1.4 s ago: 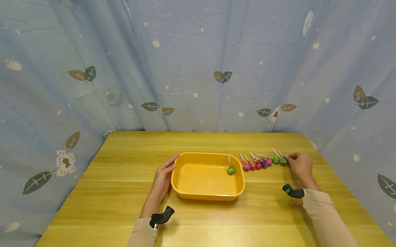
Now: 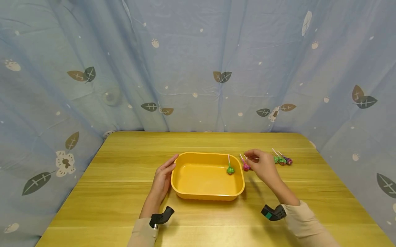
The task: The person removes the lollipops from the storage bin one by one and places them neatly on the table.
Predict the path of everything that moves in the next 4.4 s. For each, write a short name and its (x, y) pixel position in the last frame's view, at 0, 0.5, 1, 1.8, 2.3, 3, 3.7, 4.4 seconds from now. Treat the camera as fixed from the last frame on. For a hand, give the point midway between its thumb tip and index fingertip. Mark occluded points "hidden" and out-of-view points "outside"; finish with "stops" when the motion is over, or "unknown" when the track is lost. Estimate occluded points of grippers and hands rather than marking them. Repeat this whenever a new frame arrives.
green lollipop: (230, 169) (230, 169) (226, 166) (219, 170) (218, 170) (226, 168) (242, 165) (258, 168)
right hand: (244, 158) (230, 163) (227, 174) (218, 170) (217, 170) (224, 167) (239, 166) (256, 168)

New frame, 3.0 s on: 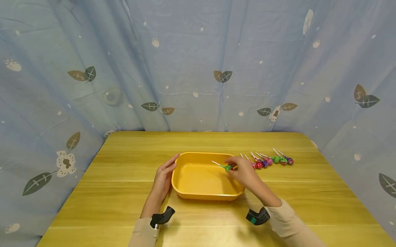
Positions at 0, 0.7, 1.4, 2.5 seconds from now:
green lollipop: (227, 167) (243, 165) (259, 168) (294, 160)
right hand: (224, 167) (240, 165) (257, 168) (294, 159)

